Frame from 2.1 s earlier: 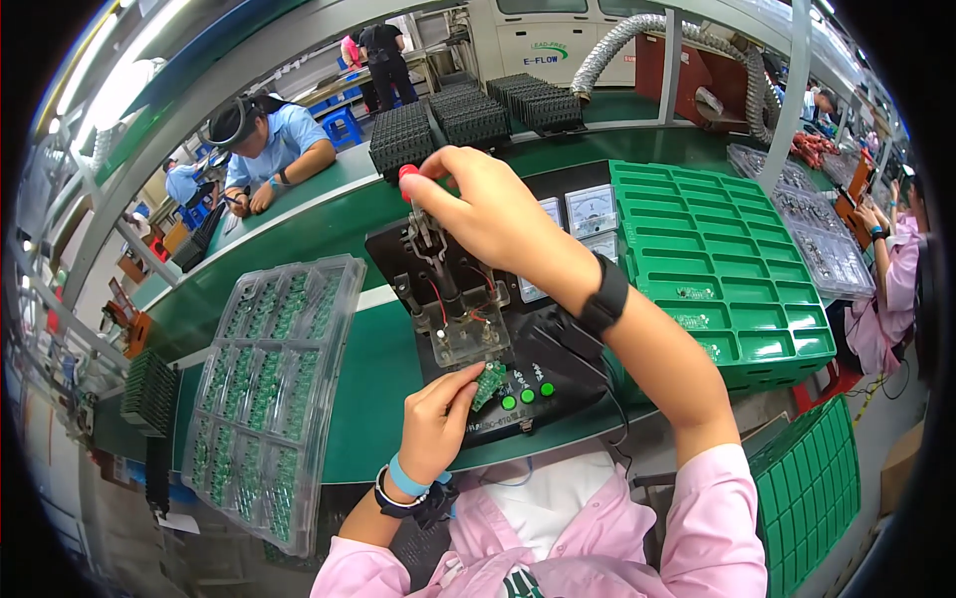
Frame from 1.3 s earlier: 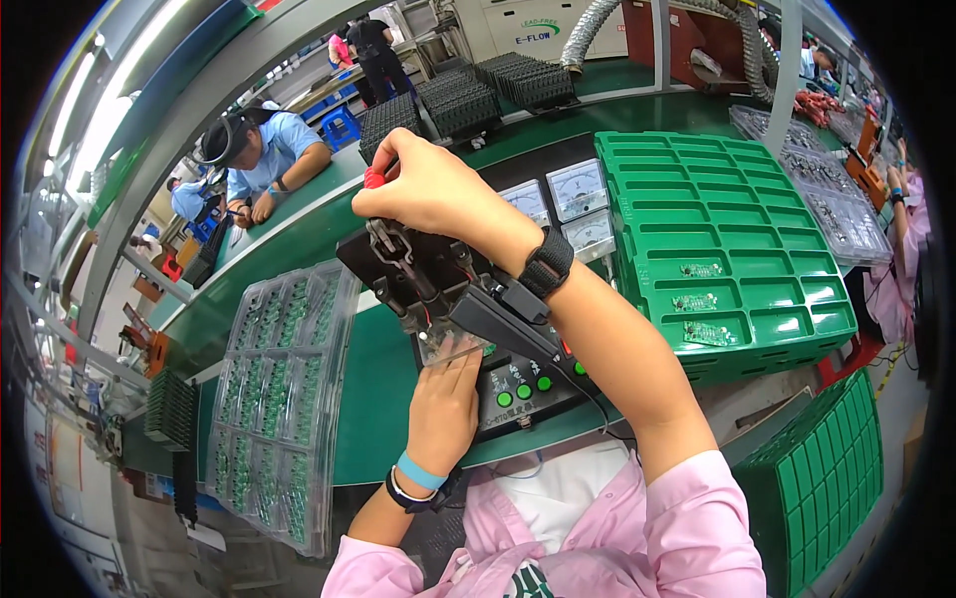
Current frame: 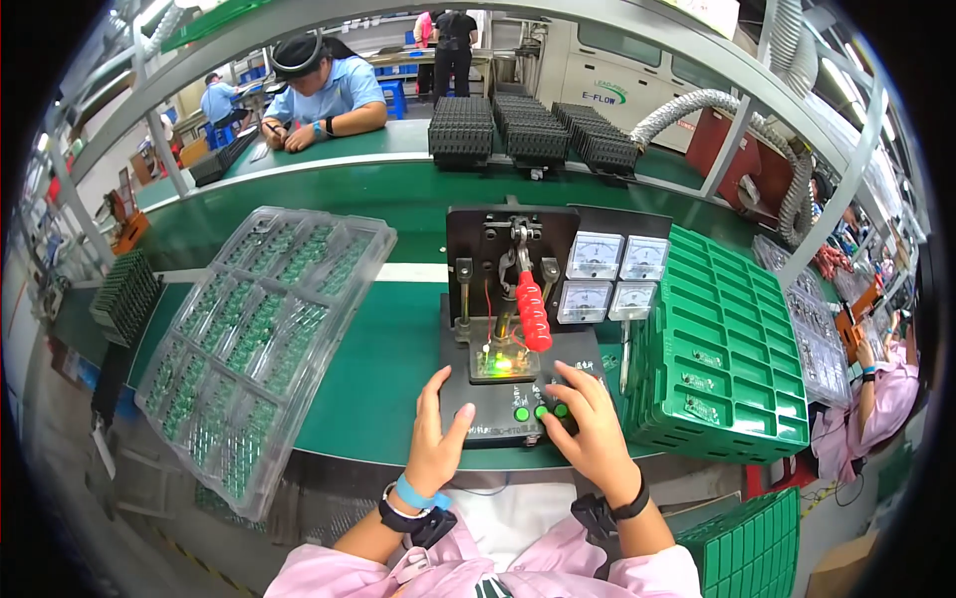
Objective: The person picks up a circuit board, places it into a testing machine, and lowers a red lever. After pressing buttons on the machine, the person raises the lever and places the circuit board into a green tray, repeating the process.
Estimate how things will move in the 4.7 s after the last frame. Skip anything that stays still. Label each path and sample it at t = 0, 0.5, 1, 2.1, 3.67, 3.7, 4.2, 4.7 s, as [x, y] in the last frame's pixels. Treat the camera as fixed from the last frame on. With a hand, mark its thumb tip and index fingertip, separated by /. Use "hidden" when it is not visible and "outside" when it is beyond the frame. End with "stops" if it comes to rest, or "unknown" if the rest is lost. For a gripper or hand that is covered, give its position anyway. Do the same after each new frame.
red-handled lever: [532, 311] [532, 311] [541, 317] [524, 167] stops
green circuit board: [505, 366] [505, 366] hidden [534, 364] hidden hidden hidden [699, 332]
bunch of green circuit boards: hidden hidden hidden hidden [231, 347] [231, 347] [246, 332] [247, 328]
left hand: [465, 409]/[444, 372] [456, 408]/[443, 370] [464, 415]/[455, 384] [498, 427]/[477, 397] [170, 376]/[190, 347] [181, 370]/[198, 346] [223, 366]/[260, 307] [232, 355]/[257, 308]
right hand: [547, 422]/[555, 380] [528, 461]/[533, 422] [486, 401]/[483, 365] [558, 371]/[557, 347] [578, 447]/[573, 441] [573, 446]/[568, 438] [566, 448]/[560, 436] [566, 450]/[558, 436]

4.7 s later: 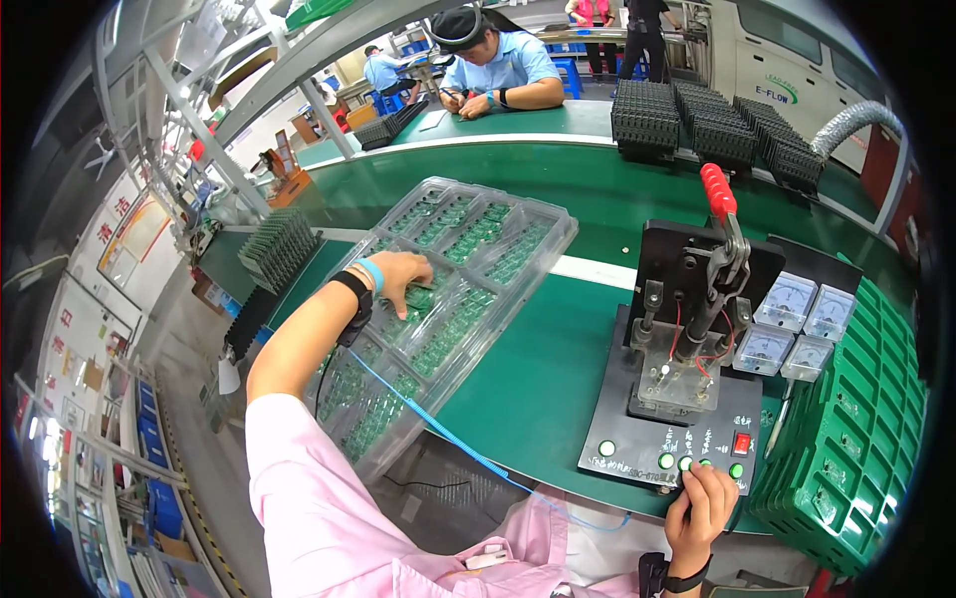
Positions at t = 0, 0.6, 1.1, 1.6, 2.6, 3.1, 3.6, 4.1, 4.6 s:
bunch of green circuit boards: [418, 296] [386, 317] [557, 416] [565, 387] stops
bunch of green circuit boards: hidden hidden hidden [486, 222] [486, 225] [482, 233] [437, 255] [534, 403] [522, 408]
left hand: [398, 318]/[432, 278] [388, 337]/[382, 313] [540, 426]/[547, 402] [467, 259]/[478, 230] [468, 246]/[493, 215] [467, 258]/[473, 230] [428, 277]/[433, 250] [520, 419]/[533, 392] [509, 400]/[519, 356]

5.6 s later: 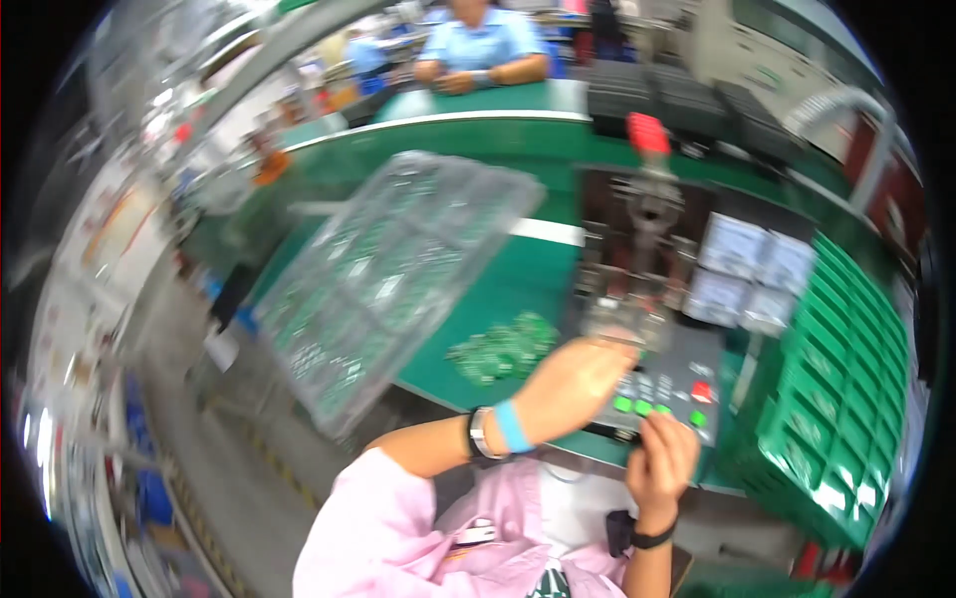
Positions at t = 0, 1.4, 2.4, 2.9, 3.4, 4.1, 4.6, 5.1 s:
red-handled lever: [647, 135] [714, 172] [638, 295] [636, 291] [665, 135] stops
green circuit board: hidden [631, 349] [631, 349] [631, 349] [631, 349] [693, 364] [750, 448] [831, 336]
green circuit board: hidden hidden hidden hidden [480, 357] [570, 360] [643, 360] hidden
left hand: [614, 382]/[628, 359] [646, 452]/[656, 394] [569, 361]/[572, 305] [565, 380]/[599, 310] [468, 372]/[478, 349] [555, 363]/[578, 349] [621, 358]/[648, 348] [612, 350]/[639, 342]
right hand: [647, 447]/[646, 425] [788, 240]/[783, 190] [637, 434]/[638, 404] [609, 391]/[604, 345] [685, 339]/[687, 325] [690, 382]/[706, 381] [749, 470]/[763, 469] [847, 315]/[855, 311]

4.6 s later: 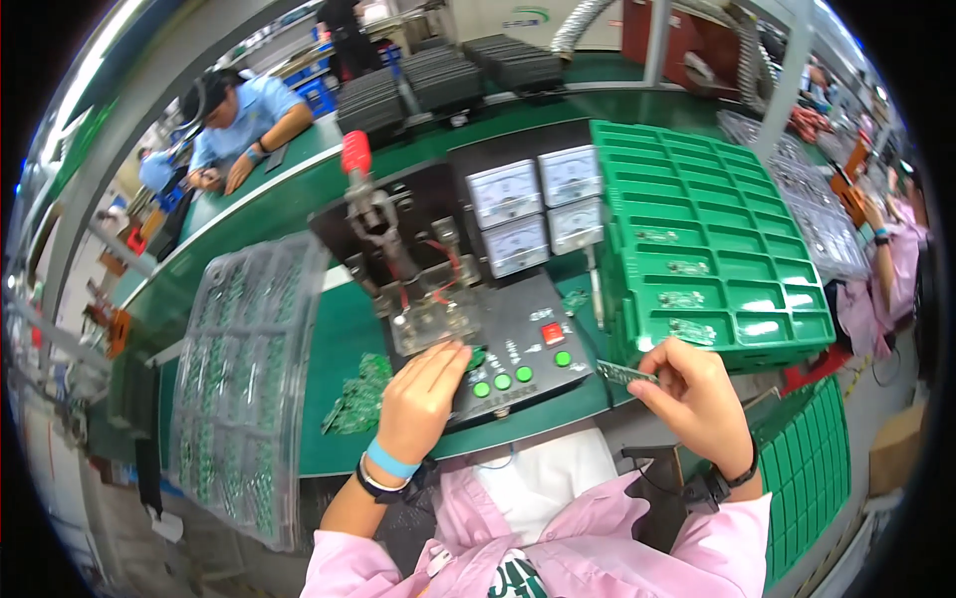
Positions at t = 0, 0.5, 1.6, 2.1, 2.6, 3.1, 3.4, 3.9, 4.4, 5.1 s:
red-handled lever: [356, 154] [356, 154] [356, 154] [356, 154] [420, 312] [356, 162] stops
green circuit board: [626, 374] [647, 217] stops
green circuit board: [474, 359] hidden [448, 350] [448, 350] [448, 350] [448, 350] [458, 354] [502, 318] [650, 196] [643, 198]
green circuit board: hidden hidden hidden hidden hidden hidden [327, 428] [398, 374] [441, 345] [444, 358]
left hand: [450, 374]/[467, 350] [436, 374]/[454, 352] [451, 425]/[420, 391] [458, 432]/[406, 407] [456, 434]/[419, 410] [384, 445]/[368, 426] [326, 437]/[319, 420] [380, 399]/[386, 376] [475, 392]/[463, 356] [429, 397]/[414, 364]
right hand: [641, 388]/[655, 379] [658, 182]/[665, 173] [527, 397]/[520, 362] [513, 421]/[498, 399] [430, 397]/[393, 355] [466, 251]/[451, 211] [479, 356]/[471, 336] [507, 332]/[514, 315] [664, 204]/[670, 195] [561, 380]/[544, 351]

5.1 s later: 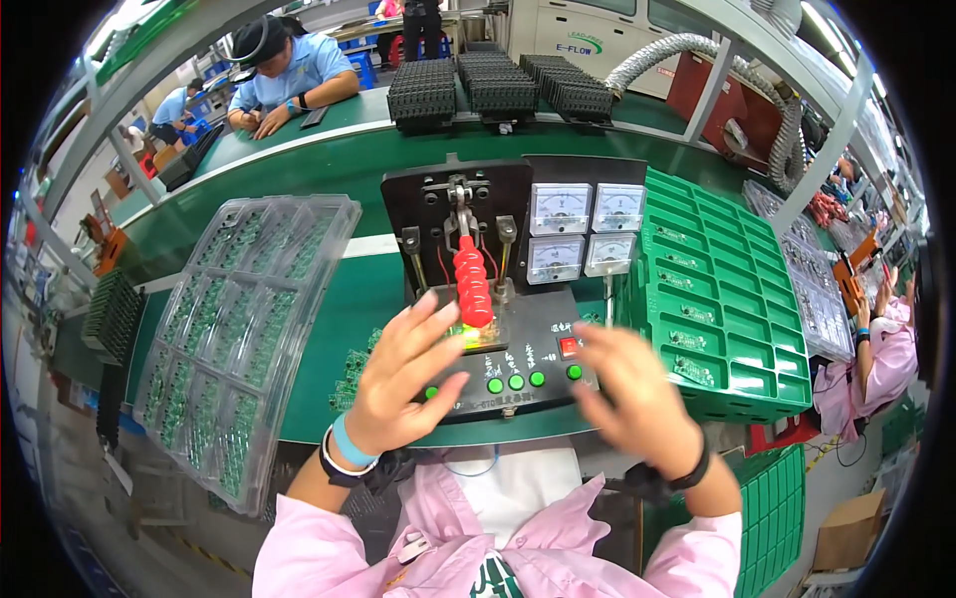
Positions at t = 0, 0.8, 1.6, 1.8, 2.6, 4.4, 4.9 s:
green circuit board: [481, 336] [481, 336] [481, 336] [476, 343] hidden [677, 215] [677, 215]
green circuit board: hidden hidden hidden [355, 407] [474, 353] [472, 333] [472, 333]
left hand: [459, 372]/[466, 332] [441, 389]/[437, 318] [352, 411]/[347, 389] [353, 422]/[354, 407] [453, 375]/[469, 352] [438, 408]/[435, 358] [441, 387]/[444, 313]
right hand: [584, 384]/[579, 352] [521, 421]/[512, 397] [551, 285]/[546, 259] [512, 346]/[511, 328] [501, 329]/[511, 312] [517, 417]/[511, 387] [515, 414]/[507, 387]

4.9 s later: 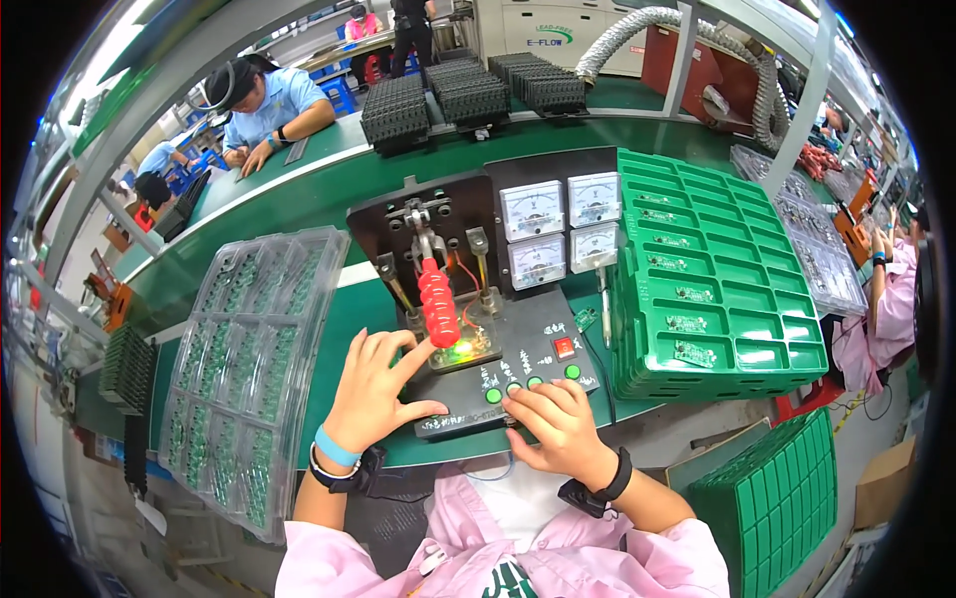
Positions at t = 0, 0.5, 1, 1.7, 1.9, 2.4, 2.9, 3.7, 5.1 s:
red-handled lever: [438, 305] [398, 153] [405, 157] [405, 157] [405, 157] [403, 161] [432, 306] stops
green circuit board: [463, 350] [463, 350] [465, 361] [566, 347] [645, 220] [651, 183] stops
green circuit board: hidden hidden [376, 422] [448, 366] [470, 348] [468, 348] [468, 348] [468, 348] [614, 376]
left hand: [441, 410]/[432, 339] [394, 423]/[375, 383] [372, 435]/[375, 415] [473, 380]/[480, 347] [483, 394]/[476, 355] [459, 291]/[428, 209] [444, 425]/[438, 380] [448, 413]/[435, 347] [473, 392]/[480, 364]
right hand: [517, 426]/[504, 402] [431, 208]/[424, 155] [488, 357]/[494, 335] [593, 347]/[589, 333] [671, 229]/[662, 212] [672, 170]/[670, 166] [528, 435]/[520, 394] [512, 430]/[504, 398] [634, 385]/[642, 361]

